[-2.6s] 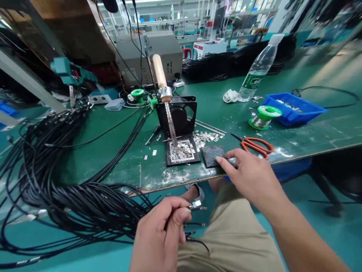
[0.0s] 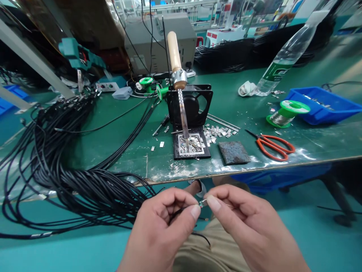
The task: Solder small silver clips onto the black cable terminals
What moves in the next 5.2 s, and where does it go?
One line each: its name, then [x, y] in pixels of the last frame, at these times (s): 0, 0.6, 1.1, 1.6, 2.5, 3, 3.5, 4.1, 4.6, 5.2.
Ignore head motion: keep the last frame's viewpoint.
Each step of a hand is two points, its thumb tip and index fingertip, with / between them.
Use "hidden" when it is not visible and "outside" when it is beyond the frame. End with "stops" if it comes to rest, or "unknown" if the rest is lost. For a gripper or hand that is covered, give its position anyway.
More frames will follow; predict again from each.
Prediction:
black cable with silver terminal: [200, 204] [201, 206] [201, 203] [201, 201] [200, 200] [198, 194] [194, 177] [190, 160] [189, 159] [192, 164]
short piece of solder wire: hidden hidden hidden hidden hidden hidden [208, 180] [200, 165] [199, 163] [203, 167]
left hand: [200, 204]/[200, 214] [205, 205]/[201, 216] [203, 201]/[199, 212] [205, 201]/[203, 209] [199, 194]/[197, 212] [199, 191]/[197, 204] [195, 171]/[193, 183] [192, 156]/[189, 169] [190, 158]/[188, 165] [190, 161]/[189, 169]

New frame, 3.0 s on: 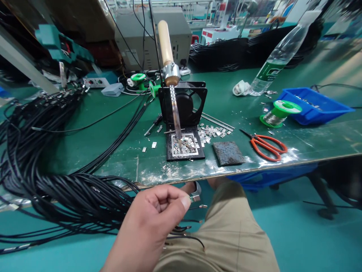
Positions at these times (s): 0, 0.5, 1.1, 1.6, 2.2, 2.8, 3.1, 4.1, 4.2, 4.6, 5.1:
black cable with silver terminal: [191, 199] [187, 181] [183, 162] [182, 161] [185, 167] [188, 169] [190, 173] [193, 186] [193, 186] stops
short piece of solder wire: hidden [202, 185] [193, 168] [192, 166] [197, 170] [201, 168] [204, 179] [201, 184] [201, 186] [203, 188] [212, 183]
left hand: [192, 196]/[190, 210] [188, 175]/[186, 187] [185, 158]/[181, 172] [183, 161]/[181, 168] [183, 164]/[182, 172] [189, 166]/[186, 179] [187, 173]/[191, 178] [186, 184]/[194, 194] stops

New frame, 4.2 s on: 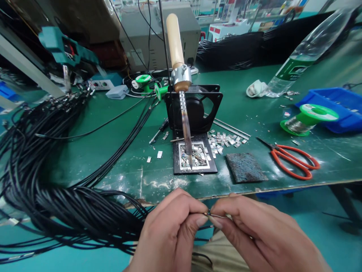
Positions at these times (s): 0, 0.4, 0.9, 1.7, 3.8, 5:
black cable with silver terminal: [207, 214] [208, 218] [209, 216] [209, 211] [195, 186] [194, 180]
short piece of solder wire: [218, 216] [220, 218] [231, 212] [235, 212] [211, 197] [208, 188]
left hand: [198, 210]/[206, 223] [200, 210]/[208, 227] [199, 212]/[208, 225] [206, 208]/[206, 220] [197, 182]/[195, 195] [196, 176]/[194, 189]
right hand: [215, 216]/[216, 226] [212, 213]/[220, 229] [220, 213]/[220, 216] [215, 201]/[222, 226] [214, 199]/[213, 205] [205, 188]/[202, 194]

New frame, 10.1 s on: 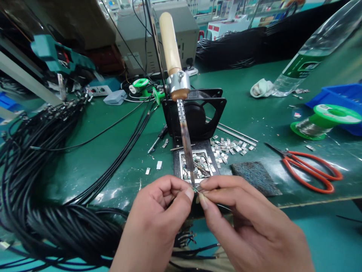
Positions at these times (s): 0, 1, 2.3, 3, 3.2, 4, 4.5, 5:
black cable with silver terminal: [195, 190] [195, 189] outside outside outside [218, 259] [220, 271] [217, 267]
short piece of solder wire: [212, 201] [211, 202] outside outside outside hidden hidden hidden
left hand: [197, 187]/[195, 198] [197, 189]/[194, 198] outside outside outside [229, 270]/outside outside outside
right hand: [208, 198]/[204, 206] [207, 199]/[204, 208] outside unknown

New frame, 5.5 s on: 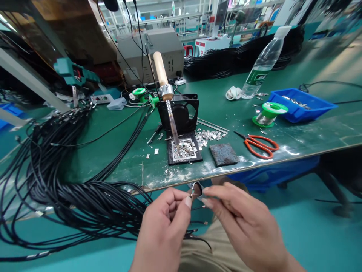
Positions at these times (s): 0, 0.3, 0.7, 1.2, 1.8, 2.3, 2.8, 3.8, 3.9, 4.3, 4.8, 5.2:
black cable with silver terminal: [192, 195] [194, 198] [196, 201] [189, 196] [192, 196] [203, 213] [199, 208] [202, 223] [202, 223] [203, 227] [205, 230] [205, 230]
left hand: [196, 195]/[193, 209] [196, 198]/[194, 212] [197, 203]/[193, 218] [193, 193]/[189, 207] [190, 195]/[190, 209] [204, 210]/[203, 225] [200, 203]/[201, 220] [201, 212]/[199, 236] [200, 212]/[198, 237] [202, 217]/[198, 244] [202, 219]/[196, 247] [200, 215]/[200, 248]
right hand: [209, 197]/[203, 196] [202, 198]/[195, 205] [224, 181]/[222, 189] [228, 197]/[230, 205] unknown

